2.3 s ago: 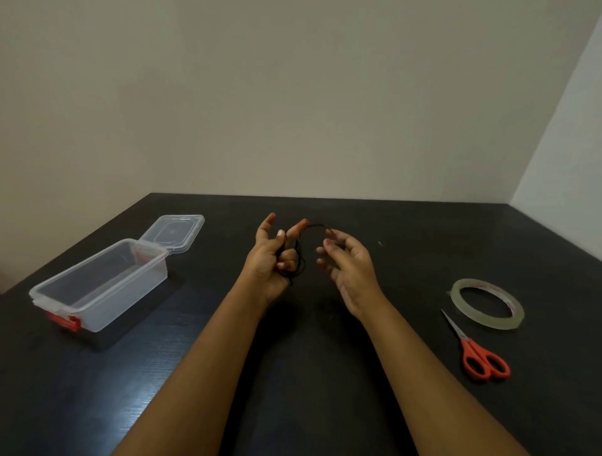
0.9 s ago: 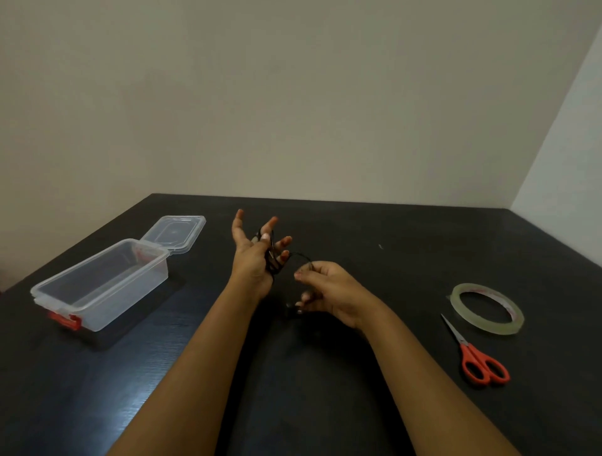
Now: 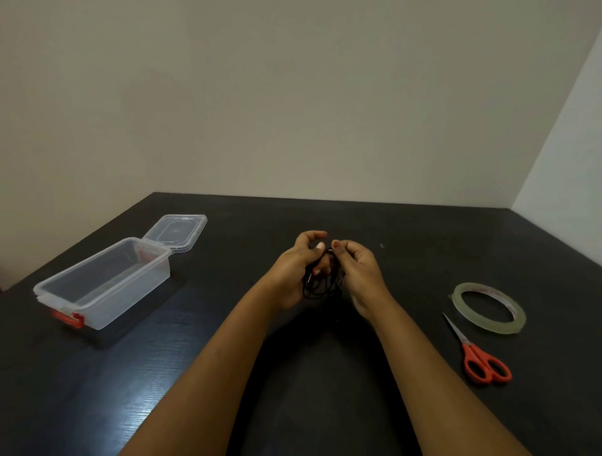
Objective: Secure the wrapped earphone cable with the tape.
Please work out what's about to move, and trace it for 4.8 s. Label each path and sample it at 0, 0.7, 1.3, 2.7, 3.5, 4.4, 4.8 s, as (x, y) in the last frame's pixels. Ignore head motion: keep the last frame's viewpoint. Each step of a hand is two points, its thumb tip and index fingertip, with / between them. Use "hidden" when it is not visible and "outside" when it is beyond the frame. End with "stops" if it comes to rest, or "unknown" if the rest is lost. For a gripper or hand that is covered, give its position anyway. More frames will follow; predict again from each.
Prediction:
black earphone cable: (322, 277) (311, 268) (322, 268) (321, 265) (323, 264) (318, 267) (307, 256)
left hand: (321, 247)/(330, 239) (313, 237)/(317, 220) (316, 252)/(325, 240) (312, 253)/(324, 238) (304, 254)/(313, 246) (307, 259)/(319, 248) (296, 224)/(302, 212)
right hand: (333, 242)/(322, 252) (324, 243)/(306, 244) (331, 256)/(323, 241) (338, 244)/(338, 232) (355, 251)/(365, 236) (332, 254)/(326, 244) (307, 263)/(314, 275)

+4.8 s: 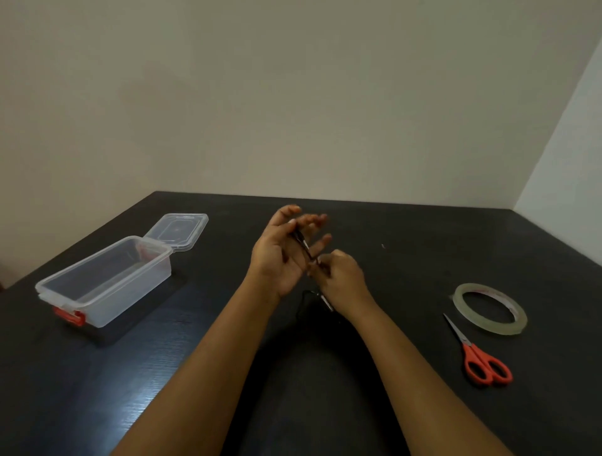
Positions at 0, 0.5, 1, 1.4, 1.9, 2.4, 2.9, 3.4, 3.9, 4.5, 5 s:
black earphone cable: (308, 256) (328, 265) (288, 271) (312, 266) (283, 259) (319, 264) (298, 252) (309, 279) (299, 252) (312, 277) (305, 287)
left hand: (297, 223)/(303, 212) (311, 261)/(325, 254) (277, 223)/(278, 202) (320, 240)/(318, 213) (289, 219)/(242, 198) (352, 262)/(330, 214) (304, 235)/(260, 202) (313, 221)/(319, 224) (274, 207)/(269, 205) (324, 231)/(326, 221) (327, 239)/(330, 250)
right hand: (307, 262)/(314, 275) (359, 233)/(354, 245) (289, 274)/(300, 292) (328, 246)/(337, 254) (307, 265)/(317, 279) (332, 248)/(342, 252) (305, 261)/(303, 266) (324, 252)/(329, 253) (307, 268)/(302, 272) (308, 266)/(314, 249) (302, 262)/(319, 276)

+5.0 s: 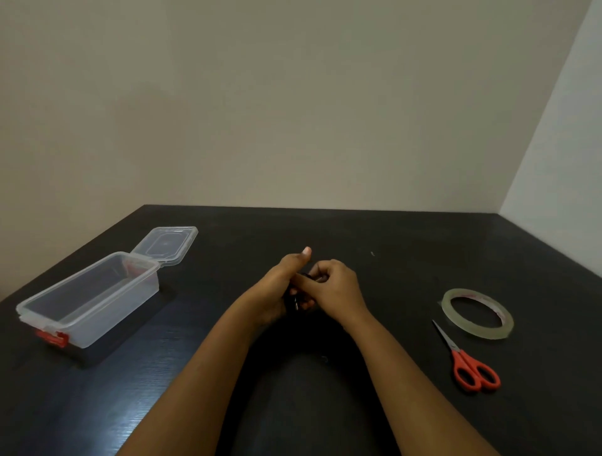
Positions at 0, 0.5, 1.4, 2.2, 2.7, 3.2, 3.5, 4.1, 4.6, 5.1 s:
black earphone cable: (293, 298) (303, 284) (299, 270) (304, 278) (301, 285) (301, 285) (301, 284) stops
piece of clear tape: hidden hidden hidden (312, 259) (312, 264) (312, 270) (309, 271) (316, 266) (303, 259) (308, 265)
left hand: (313, 250)/(318, 260) (313, 256)/(306, 241) (295, 256)/(305, 252) (304, 256)/(317, 261) (309, 263)/(314, 270) (306, 265)/(309, 275) (304, 266)/(308, 276) (305, 259)/(311, 269) (300, 263)/(304, 266) (301, 259)/(302, 259)
right hand: (289, 274)/(307, 287) (300, 259)/(297, 281) (321, 265)/(315, 250) (318, 259)/(318, 248) (316, 264)/(316, 251) (314, 272)/(312, 273) (309, 269)/(314, 275) (319, 256)/(313, 259) (303, 260)/(305, 252) (310, 270)/(308, 261)

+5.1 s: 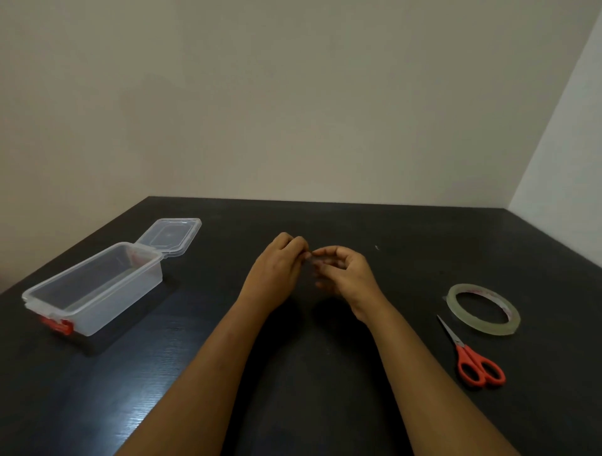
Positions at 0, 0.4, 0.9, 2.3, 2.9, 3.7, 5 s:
black earphone cable: (304, 272) (303, 271) (306, 269) (322, 268) (317, 278) (314, 274) (314, 273)
left hand: (305, 251)/(306, 251) (307, 251)/(312, 258) (306, 251)/(313, 250) (329, 256)/(325, 247) (322, 271)/(329, 257) (321, 263)/(328, 255) (310, 267)/(320, 255)
right hand: (314, 263)/(311, 254) (321, 254)/(317, 254) (310, 263)/(314, 263) (334, 256)/(339, 260) (321, 263)/(333, 265) (332, 261)/(326, 255) (323, 271)/(325, 257)

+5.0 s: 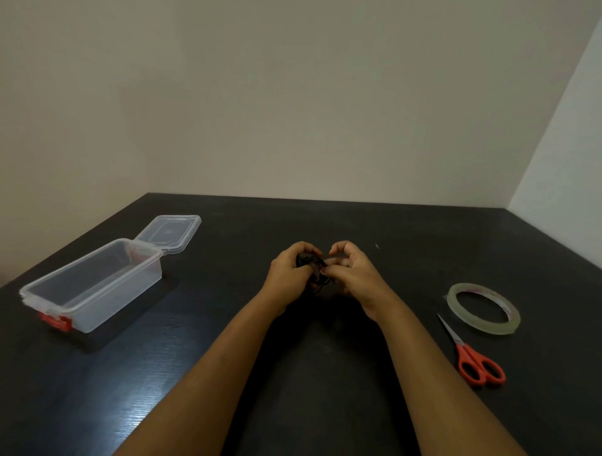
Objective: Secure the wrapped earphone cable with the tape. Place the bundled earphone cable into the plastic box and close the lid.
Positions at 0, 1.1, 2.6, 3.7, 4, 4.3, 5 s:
black earphone cable: (315, 271) (316, 274) (244, 286) (110, 274) (192, 270) (285, 285) (316, 287)
clear plastic box with red latches: (92, 285) (92, 285) (92, 285) (117, 282) (209, 272) (301, 291) (317, 297)
left hand: (311, 264)/(321, 252) (316, 266)/(319, 257) (237, 284)/(232, 266) (96, 267)/(95, 248) (181, 264)/(183, 241) (275, 273)/(277, 251) (306, 279)/(305, 270)
right hand: (323, 269)/(326, 254) (319, 264)/(317, 255) (262, 280)/(261, 274) (135, 277)/(122, 270) (212, 273)/(204, 270) (303, 294)/(295, 286) (334, 292)/(323, 284)

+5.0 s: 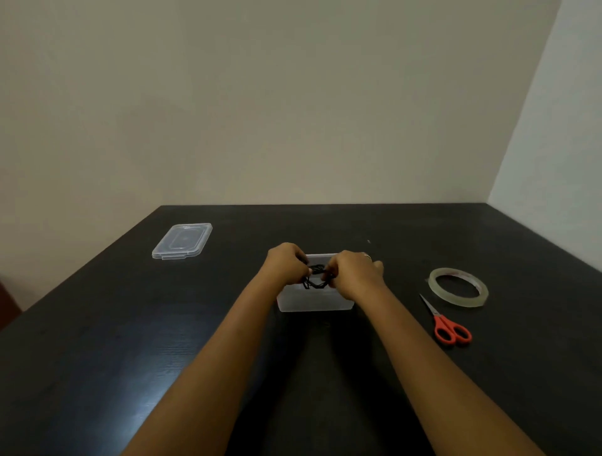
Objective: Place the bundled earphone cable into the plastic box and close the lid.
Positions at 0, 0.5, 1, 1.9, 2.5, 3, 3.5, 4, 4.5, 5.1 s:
black earphone cable: (317, 276) (316, 290) (316, 290) (316, 290) (316, 290) (316, 290) (316, 290) (316, 290) (269, 266) hidden
clear plastic box with red latches: (320, 285) (320, 285) (320, 285) (320, 285) (320, 285) (317, 288) (318, 290) (317, 288) (265, 260) (150, 278)
clear plastic lid: (183, 241) (183, 241) (183, 241) (207, 236) (321, 259) (317, 267) (317, 270) (315, 270) (262, 245) (146, 277)
left hand: (308, 270)/(306, 262) (270, 251)/(276, 241) (161, 256)/(150, 244) (171, 254)/(170, 237) (282, 249)/(292, 236) (281, 254)/(273, 268) (285, 263)/(270, 274) (281, 264)/(263, 271) (226, 264)/(220, 265) (131, 292)/(120, 293)
right hand: (331, 279)/(322, 273) (307, 259)/(297, 251) (190, 274)/(193, 258) (212, 248)/(204, 236) (359, 252)/(358, 252) (353, 268)/(355, 268) (348, 272)/(353, 274) (349, 268)/(355, 270) (297, 237)/(291, 228) (177, 250)/(177, 238)

